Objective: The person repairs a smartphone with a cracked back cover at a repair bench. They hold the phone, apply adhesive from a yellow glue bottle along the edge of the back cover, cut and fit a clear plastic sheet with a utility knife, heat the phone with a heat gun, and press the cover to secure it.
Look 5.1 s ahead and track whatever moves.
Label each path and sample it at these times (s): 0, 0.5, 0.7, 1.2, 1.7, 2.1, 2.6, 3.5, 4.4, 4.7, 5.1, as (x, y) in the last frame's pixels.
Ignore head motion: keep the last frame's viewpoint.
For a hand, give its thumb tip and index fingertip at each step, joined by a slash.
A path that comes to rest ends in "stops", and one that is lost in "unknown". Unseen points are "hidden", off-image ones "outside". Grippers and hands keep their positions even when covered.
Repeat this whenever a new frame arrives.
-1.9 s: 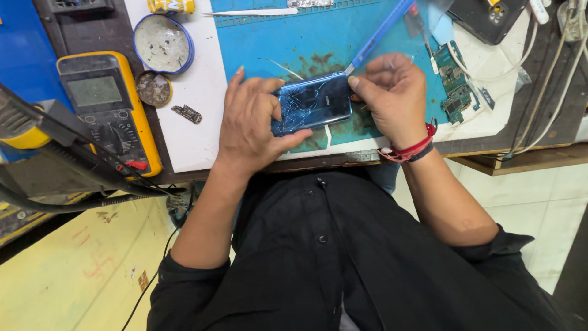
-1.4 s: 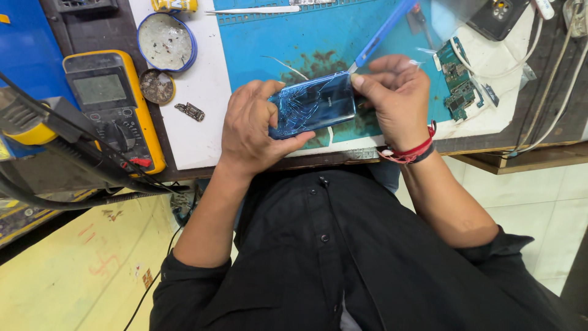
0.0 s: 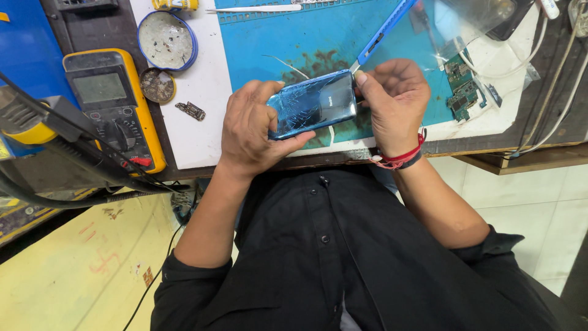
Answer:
blue smartphone with cracked back: (309, 104) (307, 103) (307, 105) (306, 106) (305, 107) (307, 107) (307, 107) (308, 110) (302, 74) (257, 83) (257, 85)
clear plastic sheet: (430, 41) (426, 42) (427, 35) (425, 35) (423, 33) (425, 33) (424, 34) (419, 38) (452, 39) (388, 64) (409, 68)
blue utility knife: (384, 30) (378, 29) (387, 24) (389, 21) (391, 23) (394, 24) (393, 25) (396, 35) (445, 42) (385, 66) (392, 81)
left hand: (310, 133)/(271, 121) (310, 131)/(269, 122) (310, 131)/(270, 120) (309, 132)/(270, 124) (309, 132)/(270, 120) (310, 134)/(272, 122) (309, 135)/(271, 124) (310, 138)/(273, 130) (267, 108)/(230, 51) (195, 75)/(265, 27) (179, 98)/(264, 33)
right hand: (362, 77)/(378, 70) (360, 80)/(374, 70) (361, 80)/(379, 65) (357, 82)/(376, 68) (356, 81)/(373, 67) (357, 83)/(378, 64) (359, 81)/(374, 63) (357, 82)/(375, 69) (352, 96)/(356, 83) (344, 129)/(349, 71) (376, 86)/(368, 69)

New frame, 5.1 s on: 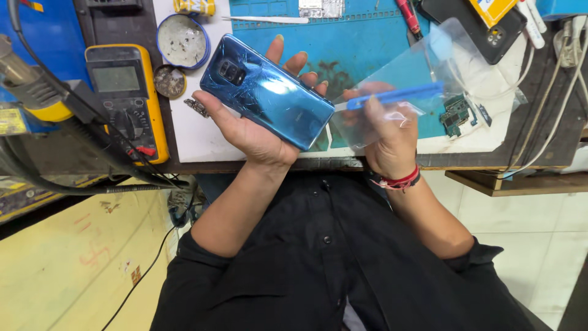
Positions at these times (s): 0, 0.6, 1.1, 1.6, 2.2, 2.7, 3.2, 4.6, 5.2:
blue smartphone with cracked back: (266, 92) (264, 97) (268, 103) (273, 107) (282, 116) (288, 121) (292, 119) (278, 114) (280, 112)
clear plastic sheet: (409, 87) (386, 88) (396, 88) (391, 92) (390, 92) (392, 84) (388, 86) (380, 114) (366, 124)
blue utility knife: (392, 97) (403, 70) stops
left hand: (192, 97)/(277, 44) (186, 110)/(279, 55) (192, 113)/(290, 76) (203, 109)/(295, 92) (213, 119)/(302, 105) (224, 121)/(306, 109) (231, 104)/(293, 77) (212, 92)/(255, 61) (214, 90)/(257, 57)
right hand: (377, 101)/(371, 86) (357, 123)/(341, 118) (346, 122)/(340, 126) (343, 128)/(341, 129) (346, 126)/(340, 126) (342, 126)/(336, 123) (343, 124)/(336, 126) (340, 147)/(338, 151) (332, 171)/(333, 171)

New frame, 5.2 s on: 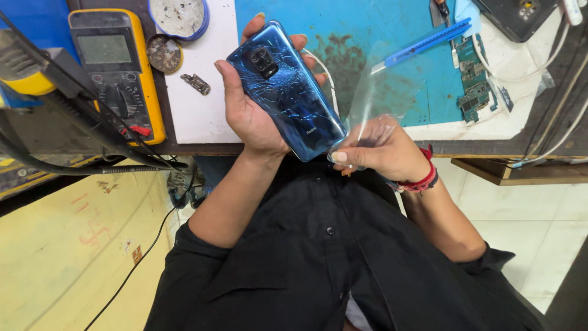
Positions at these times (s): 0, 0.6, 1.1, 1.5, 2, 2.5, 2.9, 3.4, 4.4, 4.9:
blue smartphone with cracked back: (286, 90) (286, 86) (288, 83) (287, 79) (290, 83) (285, 79) (282, 75) (285, 92) (309, 127) (305, 132)
clear plastic sheet: (377, 106) (367, 120) (343, 142) (343, 157) (332, 175) (329, 178) (316, 189) (343, 149) (377, 115) (375, 124)
left hand: (214, 63)/(262, 27) (212, 63)/(260, 25) (215, 60)/(257, 22) (208, 58)/(257, 19) (213, 63)/(260, 23) (209, 65)/(257, 28) (202, 74)/(238, 22) (202, 72)/(258, 33) (246, 92)/(304, 78) (244, 99)/(299, 85)
right hand: (338, 156)/(339, 156) (339, 146)/(336, 147) (314, 168)/(316, 172) (337, 138)/(330, 145) (323, 160)/(321, 162) (324, 152)/(322, 156) (321, 151)/(314, 154) (366, 116)/(355, 118) (353, 116)/(349, 111) (345, 138)/(345, 137)

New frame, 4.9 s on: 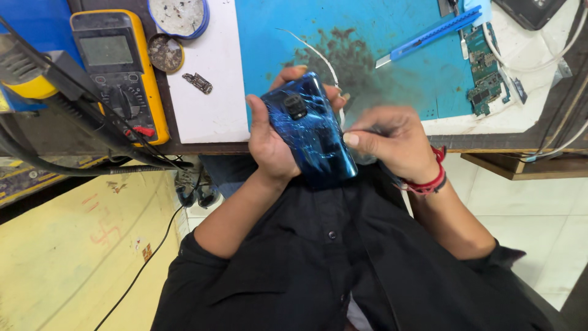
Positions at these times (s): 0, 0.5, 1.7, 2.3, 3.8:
blue smartphone with cracked back: (309, 130) (307, 128) (310, 133) (310, 132) (300, 121)
clear plastic sheet: (381, 120) (383, 109) (410, 80) (409, 82) (429, 85)
left hand: (246, 97)/(302, 82) (241, 100)/(296, 82) (247, 107)/(300, 89) (247, 100)/(299, 84) (228, 88)/(279, 74)
right hand: (350, 135)/(351, 134) (357, 125)/(354, 128) (354, 118)/(350, 124) (348, 125)/(348, 133) (366, 132)/(364, 129)

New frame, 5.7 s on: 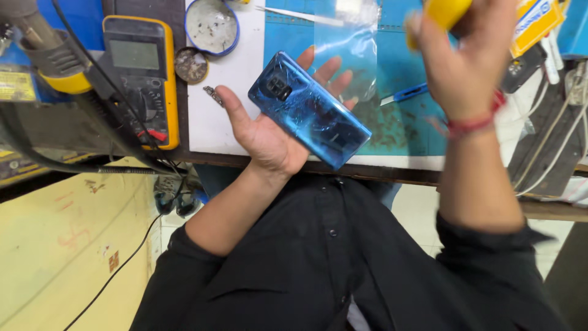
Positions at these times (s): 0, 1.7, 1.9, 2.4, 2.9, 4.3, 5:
blue smartphone with cracked back: (310, 110) (318, 118) (318, 126) (319, 157) (318, 162) (318, 165) (319, 167)
clear plastic sheet: (347, 46) (347, 46) (373, 71) (397, 108) (400, 119) (398, 117) (420, 132)
left hand: (209, 91)/(311, 57) (238, 85)/(334, 69) (247, 88)/(332, 77) (270, 110)/(317, 113) (273, 116)/(317, 126) (278, 122)/(318, 129) (280, 124)/(323, 132)

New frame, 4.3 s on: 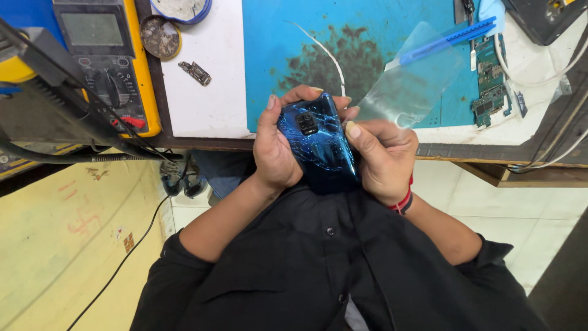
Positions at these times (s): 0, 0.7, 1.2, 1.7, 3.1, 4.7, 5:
blue smartphone with cracked back: (318, 142) (319, 144) (320, 144) (323, 145) (324, 149) (315, 109) (315, 105)
clear plastic sheet: (409, 81) (435, 98) (432, 89) (432, 89) (421, 83) (360, 20) (360, 20)
left hand: (271, 95)/(316, 101) (273, 98)/(322, 104) (277, 98)/(322, 103) (280, 99)/(327, 102) (287, 101)/(332, 110) (249, 65)/(332, 53) (247, 56)/(336, 46)

